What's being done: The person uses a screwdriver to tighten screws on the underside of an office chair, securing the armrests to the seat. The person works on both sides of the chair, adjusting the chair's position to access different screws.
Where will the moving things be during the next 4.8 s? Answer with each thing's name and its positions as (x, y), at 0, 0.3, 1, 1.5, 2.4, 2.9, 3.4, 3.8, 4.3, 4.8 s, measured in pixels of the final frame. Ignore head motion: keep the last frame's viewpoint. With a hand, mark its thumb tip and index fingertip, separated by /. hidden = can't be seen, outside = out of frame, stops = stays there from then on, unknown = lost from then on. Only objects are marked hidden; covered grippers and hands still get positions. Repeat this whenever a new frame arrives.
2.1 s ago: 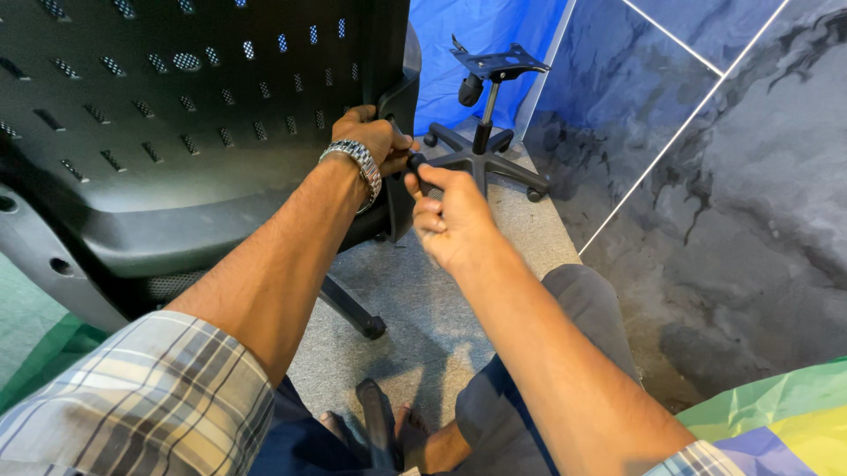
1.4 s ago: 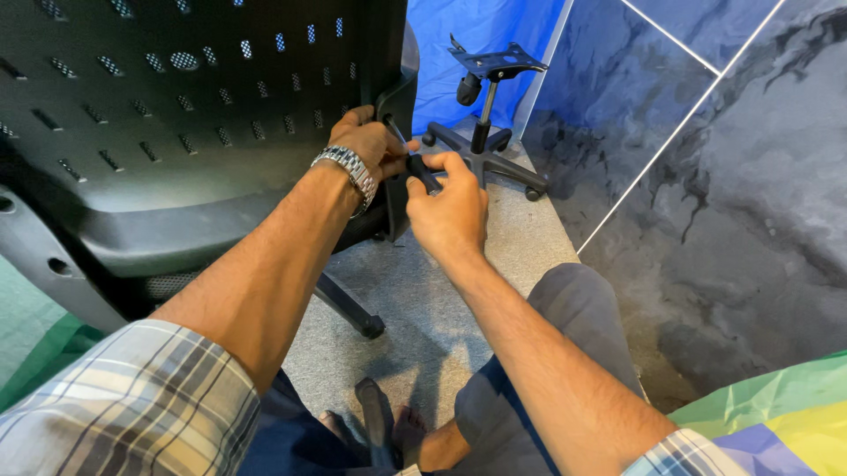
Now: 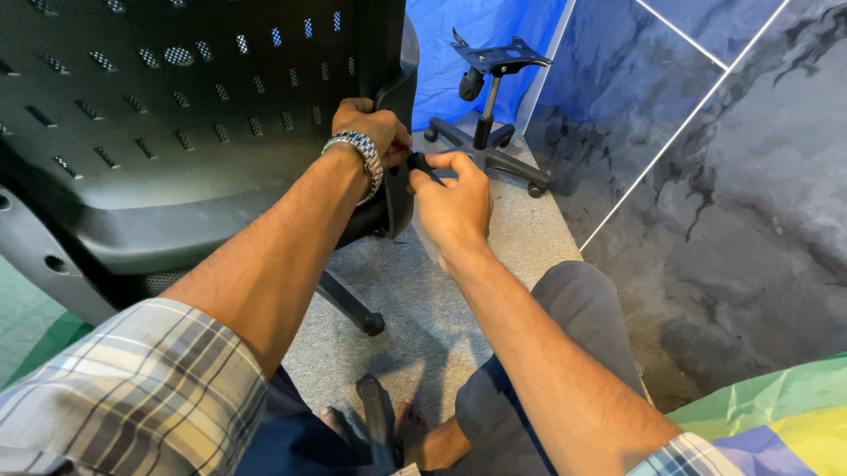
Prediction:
black mesh office chair: (201, 152) (201, 152) (199, 152) (204, 151) (223, 165) (233, 174) (262, 157) (263, 160) (270, 172) (288, 163)
black-handled screwdriver: (420, 164) (420, 164) (415, 167) (419, 182) (356, 205) (282, 228) (245, 246) (319, 236) (417, 212) (432, 226)
left hand: (404, 137)/(371, 103) (404, 137)/(369, 103) (400, 135)/(368, 101) (399, 132)/(368, 105) (114, 189)/(49, 186) outside (87, 236)/(62, 248) (202, 240)/(183, 252) (347, 225)/(327, 245) (326, 195)/(327, 199)
right hand: (414, 175)/(424, 164) (412, 176)/(422, 152) (416, 159)/(416, 170) (431, 160)/(427, 180) (330, 173)/(326, 179) (249, 207)/(240, 205) (216, 224)/(204, 217) (285, 227)/(290, 225) (393, 213)/(390, 199) (397, 213)/(398, 220)

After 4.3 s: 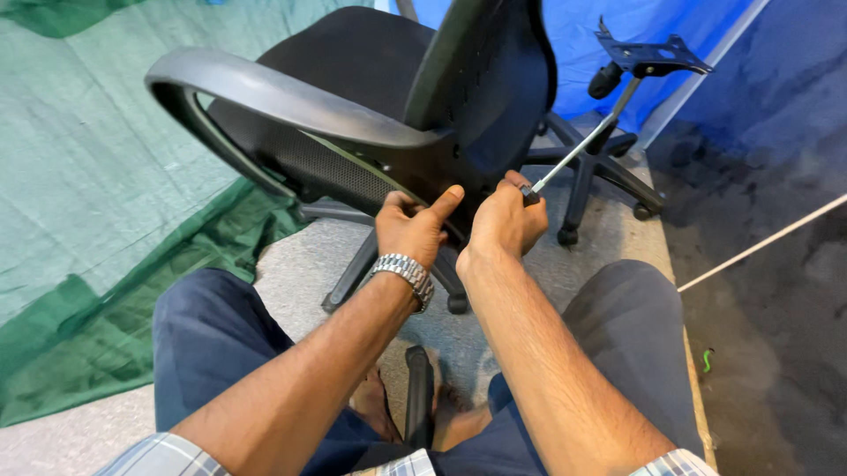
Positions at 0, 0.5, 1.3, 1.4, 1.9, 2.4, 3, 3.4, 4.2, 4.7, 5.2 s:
black mesh office chair: (397, 119) (421, 114) (414, 109) (413, 103) (445, 69) (478, 57) (503, 81) (503, 81) (503, 81) (503, 81) (496, 23)
black-handled screwdriver: (532, 193) (545, 211) (522, 156) (534, 150) (618, 155) (687, 166) (519, 15) (503, 43) (511, 19) outside outside
small metal screw: hidden (454, 52) (454, 52) (454, 52) (454, 52) (454, 52) (454, 52) (456, 75) (482, 59) hidden hidden
left hand: (458, 189)/(431, 203) (454, 155)/(452, 159) (307, 97)/(296, 102) (313, 100)/(305, 104) (420, 128)/(409, 144) (499, 154)/(477, 182) (444, 77)/(445, 67) (445, 102)/(449, 48) (468, 54)/(479, 61) outside (661, 83)/(582, 39)
right hand: (507, 187)/(507, 172) (512, 189)/(509, 195) (482, 111)/(479, 130) (498, 112)/(496, 129) (592, 116)/(579, 130) (636, 132)/(644, 146) (486, 40)/(486, 52) (481, 59)/(480, 74) (499, 42)/(491, 24) outside outside

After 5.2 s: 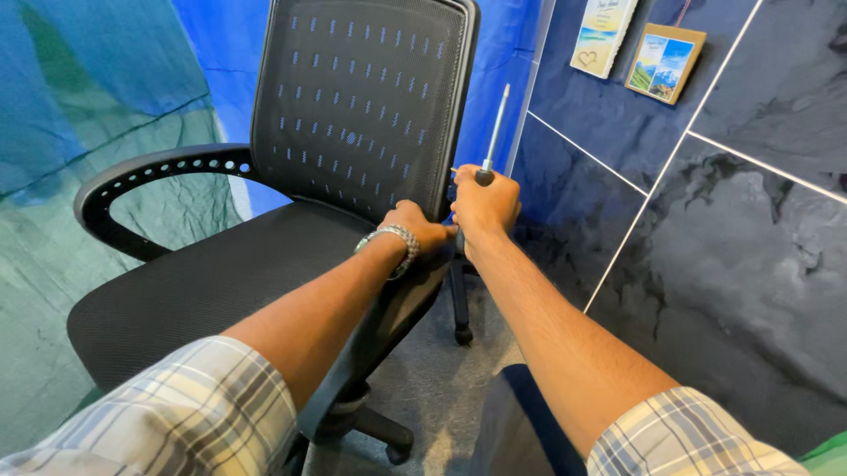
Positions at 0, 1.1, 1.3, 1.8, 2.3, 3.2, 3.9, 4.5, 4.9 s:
black mesh office chair: (304, 231) (318, 270) (299, 272) (260, 250) (273, 254) (313, 267) stops
black-handled screwdriver: (484, 175) (428, 230) (400, 238) (386, 252) (319, 323) (276, 346) (237, 361) (250, 350) (248, 351)
small metal screw: hidden hidden hidden hidden (234, 320) (205, 364) hidden hidden hidden
left hand: (455, 233)/(399, 213) (303, 356)/(314, 305) (293, 332)/(270, 271) (230, 281)/(199, 281) (179, 264)/(152, 246) (207, 354)/(197, 333) (205, 349)/(203, 340) stops
right hand: (463, 171)/(458, 173) (401, 230)/(398, 230) (373, 235)/(368, 233) (351, 245)/(349, 241) (266, 333)/(271, 324) (241, 359)/(245, 353) (238, 361)/(236, 354) (233, 359)/(239, 355) (235, 361)/(243, 359)

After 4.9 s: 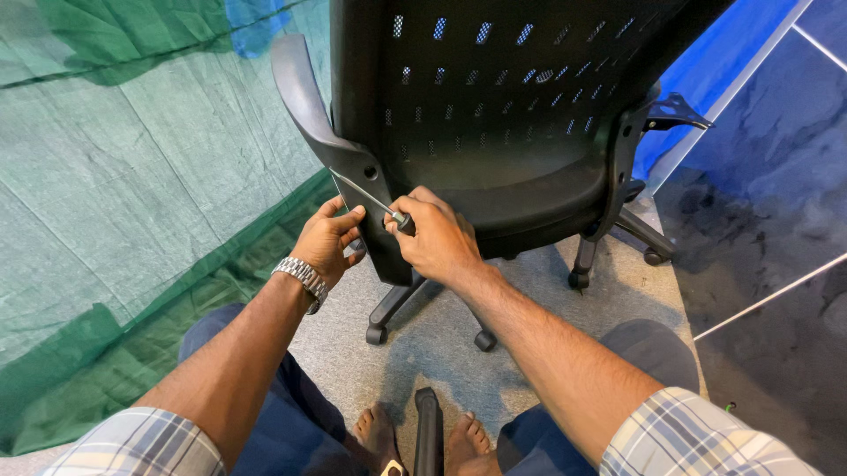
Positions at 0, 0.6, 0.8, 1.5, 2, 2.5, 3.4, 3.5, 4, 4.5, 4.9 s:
black mesh office chair: (487, 152) (486, 153) (484, 154) (479, 154) (479, 154) (478, 155) (483, 151) (484, 151) (504, 127) (514, 129) (515, 125)
black-handled screwdriver: (400, 219) (397, 226) (396, 224) (433, 230) (410, 293) (416, 290) (416, 271) (416, 271) (439, 260) (448, 254) (455, 265)
left hand: (361, 207)/(357, 195) (360, 208)/(357, 197) (362, 208)/(357, 196) (381, 226)/(348, 191) (379, 225)/(357, 189) (380, 228)/(361, 192) (375, 229)/(341, 210) (377, 229)/(341, 195) (409, 213)/(375, 176) (420, 218)/(387, 186) (421, 210)/(389, 200)
right hand: (388, 226)/(393, 226) (393, 230)/(393, 222) (388, 229)/(394, 223) (406, 236)/(425, 221) (407, 317)/(412, 280) (415, 314)/(415, 274) (411, 291)/(427, 272) (411, 294)/(427, 273) (437, 276)/(449, 255) (447, 278)/(460, 263) (451, 265)/(455, 261)

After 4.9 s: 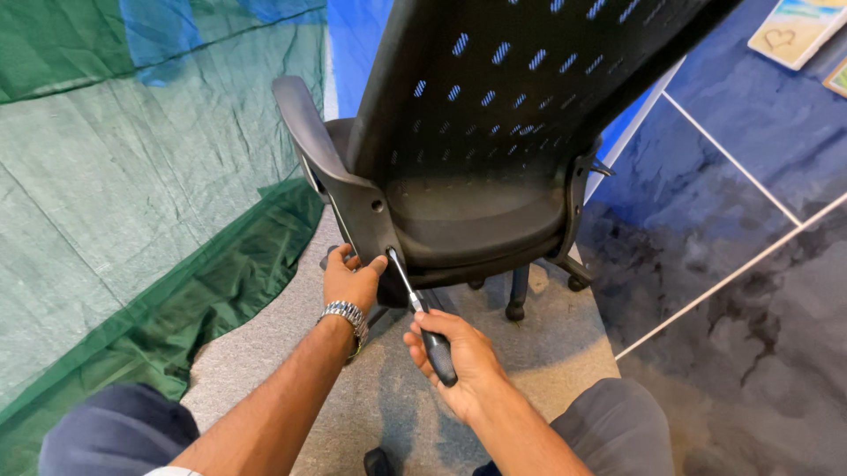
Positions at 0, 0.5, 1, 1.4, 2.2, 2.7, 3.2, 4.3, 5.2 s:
black-handled screwdriver: (422, 317) (414, 309) (410, 307) (397, 303) (406, 302) (415, 294) (419, 295) (412, 295) (410, 294)
left hand: (381, 258)/(348, 248) (383, 262)/(379, 276) (388, 253)/(379, 267) (381, 252)/(381, 262) (380, 248)/(378, 260) (380, 258)/(383, 257) (387, 254)/(396, 255) stops
right hand: (419, 319)/(421, 313) (412, 330)/(422, 313) (399, 318)/(414, 311) (391, 321)/(403, 310) (403, 321)/(416, 308) (413, 312)/(423, 307) (422, 304)/(419, 300) (415, 303)/(411, 303) (412, 299)/(410, 299)

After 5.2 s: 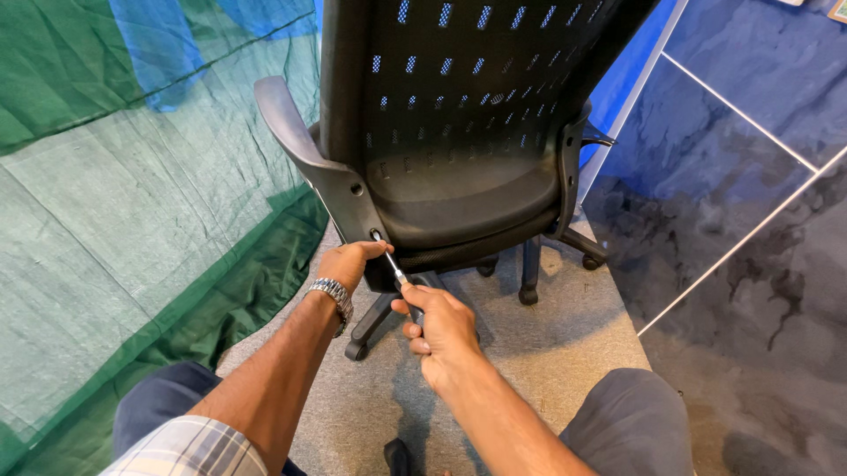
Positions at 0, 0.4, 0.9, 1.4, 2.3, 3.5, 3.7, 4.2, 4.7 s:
black mesh office chair: (454, 152) (455, 152) (457, 147) (453, 155) (441, 168) (435, 169) (437, 167) stops
black-handled screwdriver: (404, 284) (406, 283) (405, 280) (402, 285) (395, 288) (379, 291) (381, 289) (385, 285) (382, 282)
left hand: (380, 245)/(387, 247) (381, 244)/(386, 245) (382, 243)/(389, 246) (381, 244)/(386, 248) (334, 217)/(334, 230) (326, 214)/(333, 224) (329, 213)/(337, 223) (351, 237)/(347, 248) (367, 256)/(379, 255)
right hand: (405, 288)/(405, 290) (398, 305)/(415, 291) (404, 303)/(413, 285) (401, 294)/(402, 288) (395, 301)/(402, 289) (382, 294)/(379, 295) (377, 305)/(388, 297) (389, 297)/(386, 297) (387, 292)/(382, 295)

